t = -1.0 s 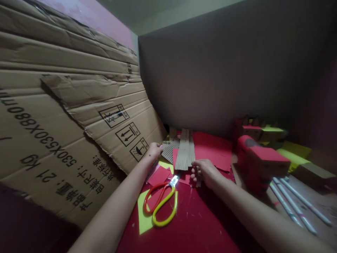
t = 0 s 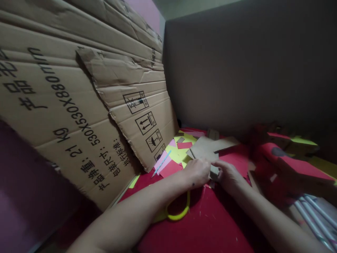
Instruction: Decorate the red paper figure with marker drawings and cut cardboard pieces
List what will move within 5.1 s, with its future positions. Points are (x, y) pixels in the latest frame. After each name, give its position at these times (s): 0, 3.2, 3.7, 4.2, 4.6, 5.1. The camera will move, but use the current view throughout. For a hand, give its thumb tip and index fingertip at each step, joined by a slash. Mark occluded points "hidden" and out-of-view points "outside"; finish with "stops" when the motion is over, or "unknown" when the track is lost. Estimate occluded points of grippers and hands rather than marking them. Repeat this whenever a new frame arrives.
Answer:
bunch of cardboard strips: (210, 148) hidden hidden (181, 117) (181, 118) (178, 116)
small cardboard rectangle: (214, 173) (215, 213) stops
large red paper sheet: (236, 157) (223, 152) (212, 146) (218, 152) (220, 150) (218, 153)
right hand: (209, 162)/(212, 162) (213, 151)/(204, 150) (226, 147)/(217, 141) (209, 157)/(211, 154) (211, 149)/(212, 150) (203, 155)/(203, 156)

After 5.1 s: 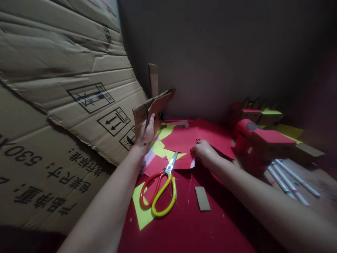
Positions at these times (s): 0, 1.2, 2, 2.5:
bunch of cardboard strips: (153, 108) (140, 110) (185, 137) (184, 138)
wide brown cardboard piece: hidden hidden (212, 144) (239, 163)
left hand: (155, 121)/(155, 113) (143, 120)/(142, 115) (172, 140)/(177, 132) (215, 188)/(211, 170)

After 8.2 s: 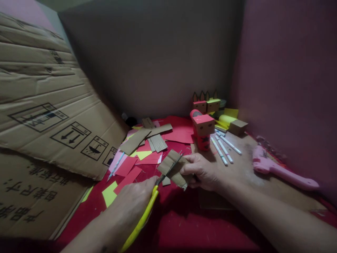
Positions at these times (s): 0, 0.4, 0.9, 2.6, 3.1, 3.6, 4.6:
red and yellow scissors: (154, 192) (156, 185) (147, 178) (117, 165) (149, 185) (155, 187) (157, 190)
wide brown cardboard piece: (176, 169) (178, 166) (181, 168) (184, 162) stops
cardboard offcut: hidden hidden (169, 155) (153, 148) stops
left hand: (151, 195)/(157, 192) (151, 188)/(155, 188) (146, 179)/(147, 183) (119, 168)/(113, 164) (152, 189)/(159, 177) (154, 195)/(162, 175) (157, 197)/(165, 181)
right hand: (182, 174)/(185, 171) (181, 168)/(186, 164) (183, 169)/(188, 164) (183, 167)/(187, 164) (182, 159)/(187, 158) (184, 158)/(187, 157) (185, 160)/(188, 156)

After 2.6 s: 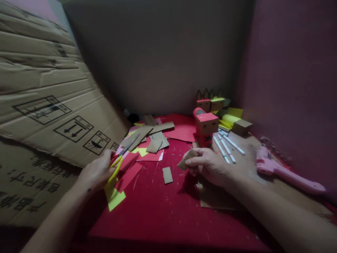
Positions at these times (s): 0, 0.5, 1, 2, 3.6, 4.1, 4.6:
red and yellow scissors: (119, 160) (151, 181) (156, 184) (158, 186) (144, 162) (161, 158) (155, 183)
wide brown cardboard piece: (187, 160) (187, 156) (186, 157) (187, 157) (180, 158) (188, 161) (187, 158)
left hand: (120, 164)/(115, 159) (153, 185)/(161, 173) (155, 192)/(163, 172) (158, 194)/(167, 178) (160, 165)/(158, 170) (178, 162)/(178, 169) (160, 183)/(164, 174)
right hand: (185, 164)/(190, 162) (185, 157)/(190, 156) (187, 156)/(190, 155) (188, 157)/(191, 154) (184, 158)/(182, 159) (183, 158)/(187, 160) (184, 155)/(185, 162)

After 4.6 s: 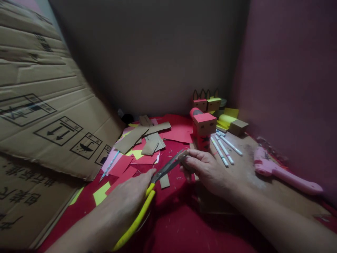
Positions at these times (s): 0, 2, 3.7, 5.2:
red and yellow scissors: (150, 190) (156, 190) (145, 174) (156, 157)
wide brown cardboard piece: (184, 162) (185, 164) (184, 166) (177, 170)
left hand: (155, 190)/(159, 179) (159, 192)/(165, 192) (153, 176)/(153, 174) (175, 162)/(175, 150)
right hand: (181, 158)/(182, 166) (180, 162)/(179, 168) (180, 164)/(178, 165) (176, 168)/(182, 174)

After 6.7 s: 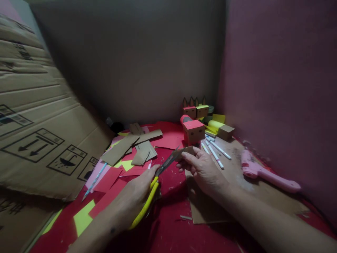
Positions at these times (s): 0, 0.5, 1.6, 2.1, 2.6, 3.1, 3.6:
red and yellow scissors: (154, 183) (144, 173) (159, 184) (161, 184) (159, 186) (157, 190) (158, 191)
wide brown cardboard piece: (184, 153) (181, 153) (183, 153) (183, 153) (182, 154) (181, 156) (179, 159)
left hand: (162, 181)/(166, 182) (162, 175)/(158, 177) (165, 187)/(170, 170) (162, 187)/(167, 169) (159, 185)/(162, 184) (156, 187)/(156, 190) (157, 190)/(157, 193)
right hand: (181, 153)/(181, 154) (180, 157)/(175, 153) (179, 155)/(187, 157) (180, 156)/(186, 157) (180, 155)/(185, 158) (180, 158)/(186, 159) (177, 162)/(181, 162)

